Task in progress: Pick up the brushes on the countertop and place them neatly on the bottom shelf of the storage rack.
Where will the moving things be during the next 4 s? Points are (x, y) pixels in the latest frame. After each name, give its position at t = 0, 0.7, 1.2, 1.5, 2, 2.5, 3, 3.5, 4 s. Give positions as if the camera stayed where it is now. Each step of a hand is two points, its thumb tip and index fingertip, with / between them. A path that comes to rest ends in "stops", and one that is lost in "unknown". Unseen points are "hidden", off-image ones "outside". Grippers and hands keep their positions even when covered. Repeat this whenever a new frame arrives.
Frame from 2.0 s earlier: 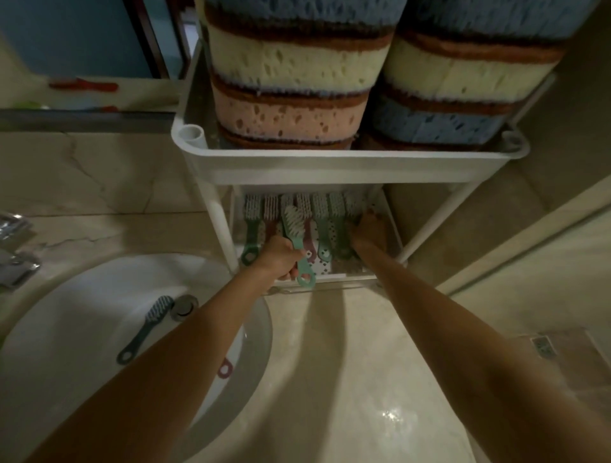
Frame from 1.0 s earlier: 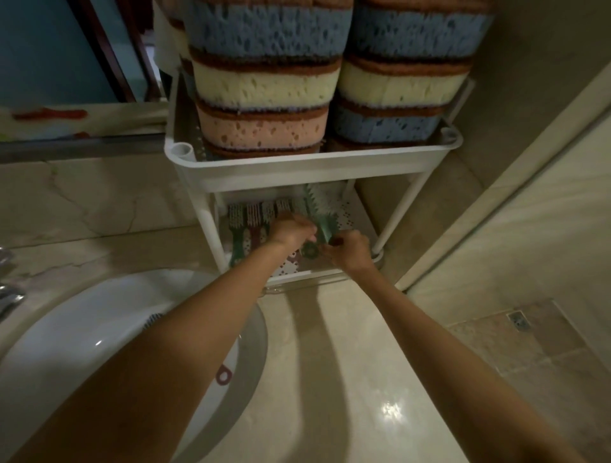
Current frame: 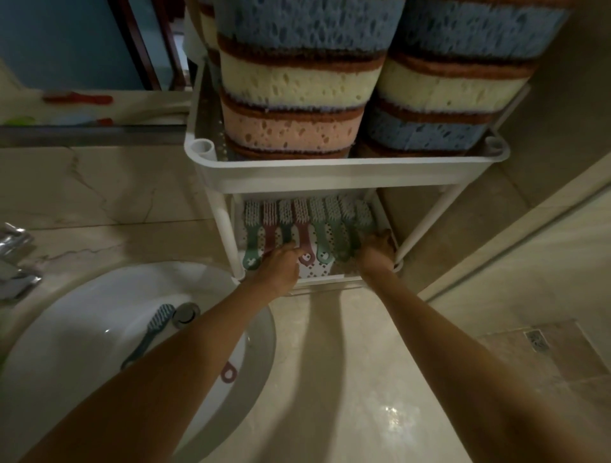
small blue brush: (149, 335) (149, 335) (146, 334) (154, 336) (140, 318) (198, 326) (195, 307) (202, 310) (270, 277)
small dusty pink brush: (227, 369) (227, 369) (214, 347) (213, 347) (212, 310) (298, 287) (279, 268) (283, 270) hidden
left hand: (294, 258)/(306, 241) (177, 340)/(191, 333) (147, 356)/(139, 344) (142, 354)/(139, 337) (119, 337)/(127, 333) (185, 333)/(176, 360) (187, 310)/(176, 336) (188, 317)/(176, 345) (267, 275)/(265, 294)
right hand: (367, 247)/(375, 233) (228, 338)/(227, 327) (208, 355)/(218, 334) (213, 356)/(219, 346) (210, 320)/(221, 312) (301, 298)/(306, 279) (287, 272)/(286, 242) (296, 270)/(284, 257) (297, 294)/(282, 264)

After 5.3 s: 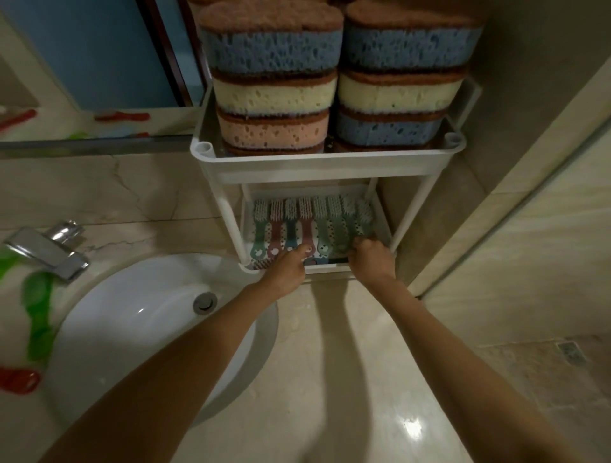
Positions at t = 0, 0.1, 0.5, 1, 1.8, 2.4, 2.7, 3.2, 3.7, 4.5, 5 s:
large red brush: (10, 379) (10, 379) (10, 379) (10, 379) (18, 391) (233, 283) (318, 252) (298, 237) (295, 247) stops
large red brush: outside outside outside outside outside (143, 313) (234, 287) (243, 279) (245, 278) (293, 261) (314, 220)
left hand: (298, 262)/(313, 246) (294, 259)/(307, 248) (164, 344)/(175, 343) outside outside (138, 321)/(141, 306) (232, 289)/(242, 273) (246, 276)/(251, 259) (246, 276)/(253, 262) (294, 261)/(295, 252) (275, 266)/(282, 233)
right hand: (357, 248)/(355, 248) (347, 252)/(346, 241) (227, 323)/(220, 313) outside/(6, 407) (11, 401)/(29, 377) (232, 308)/(241, 295) (331, 271)/(336, 251) (306, 240)/(300, 227) (286, 259)/(291, 245) (324, 249)/(321, 250) (343, 232)/(341, 226)

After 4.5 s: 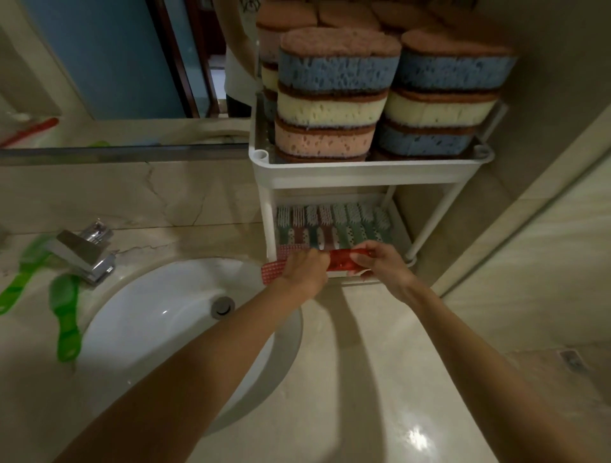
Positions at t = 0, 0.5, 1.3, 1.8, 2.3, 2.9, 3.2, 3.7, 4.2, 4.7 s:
large red brush: (320, 264) (335, 226) (317, 239) (302, 238) stops
large bright green brush: (67, 317) (67, 317) (67, 317) (67, 317) (67, 317) (59, 315) (48, 321) (53, 370) (228, 332) (351, 278)
large bright green brush: outside outside outside outside outside outside outside outside (127, 307) (264, 282)
left hand: (323, 264)/(322, 256) (303, 269)/(308, 239) (295, 273)/(300, 247) (254, 291)/(257, 283) (37, 395)/(53, 384) outside outside outside (168, 328)/(139, 350) (284, 295)/(279, 323)
right hand: (351, 253)/(349, 254) (365, 238)/(362, 232) (344, 240)/(342, 238) (317, 277)/(313, 269) (101, 373)/(94, 377) (50, 341)/(79, 329) (53, 339)/(64, 344) (93, 354)/(81, 363) (259, 329)/(252, 334) (353, 294)/(348, 273)

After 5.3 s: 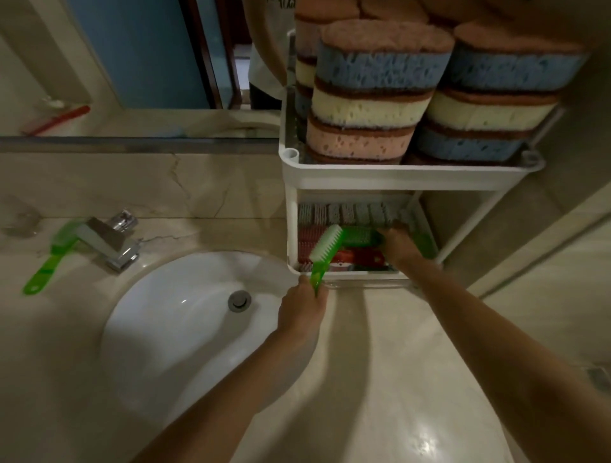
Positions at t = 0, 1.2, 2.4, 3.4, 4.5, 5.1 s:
large bright green brush: (321, 264) (334, 263) (389, 260) (371, 249) stops
left hand: (319, 281)/(309, 283) (331, 279)/(318, 276) (356, 243)/(358, 223) (346, 232)/(340, 215) (319, 230)/(326, 229) (56, 384)/(68, 385)
right hand: (382, 240)/(375, 230) (354, 244)/(355, 250) (378, 264)/(370, 245) (372, 256)/(360, 235) (356, 263)/(361, 242) (109, 369)/(107, 360)

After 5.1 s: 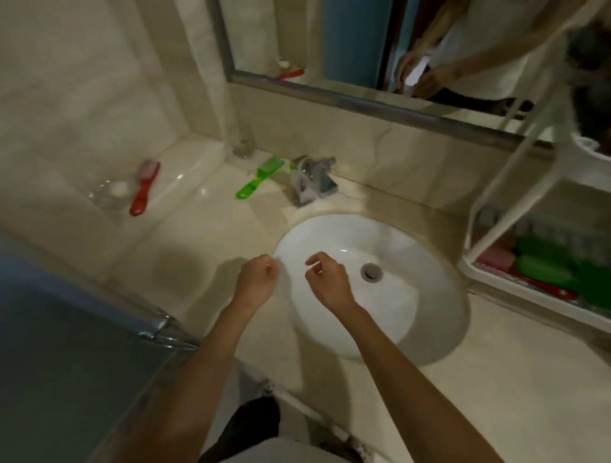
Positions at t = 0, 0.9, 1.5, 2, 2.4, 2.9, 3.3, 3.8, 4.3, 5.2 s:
large bright green brush: (260, 178) (250, 171) (261, 173) (256, 193) (296, 221) (438, 253) (568, 304) outside (606, 270) outside
large red brush: (144, 187) (129, 161) (152, 147) (176, 145) (243, 182) (408, 246) (578, 303) (571, 265) (559, 259) outside
left hand: (273, 264)/(274, 270) (155, 179)/(146, 158) (167, 168)/(160, 157) (207, 167)/(200, 165) (292, 222)/(295, 214) (427, 275)/(428, 260) (549, 326)/(559, 307) (551, 282)/(534, 262) (526, 278)/(513, 258) (576, 268)/(586, 269)
right hand: (311, 271)/(307, 265) (230, 189)/(235, 178) (244, 189)/(264, 183) (262, 216)/(277, 205) (333, 211)/(334, 200) (459, 280)/(468, 271) (543, 355)/(548, 342) outside outside/(603, 285) (588, 311)/(600, 281)

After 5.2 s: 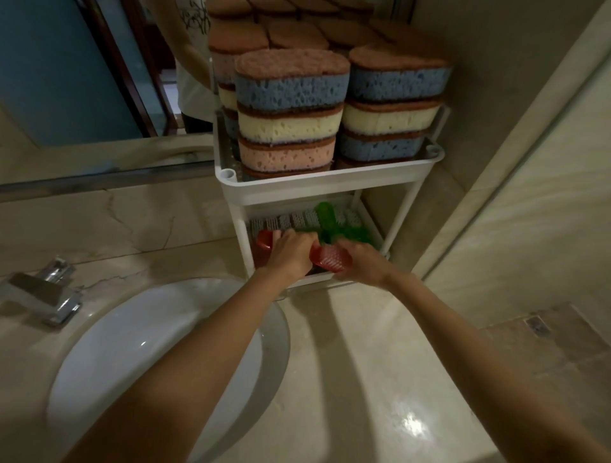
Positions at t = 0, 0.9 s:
large red brush: (305, 250) (351, 228)
left hand: (310, 249)/(317, 244) (316, 268)/(315, 265)
right hand: (334, 275)/(331, 246) (352, 238)/(362, 242)

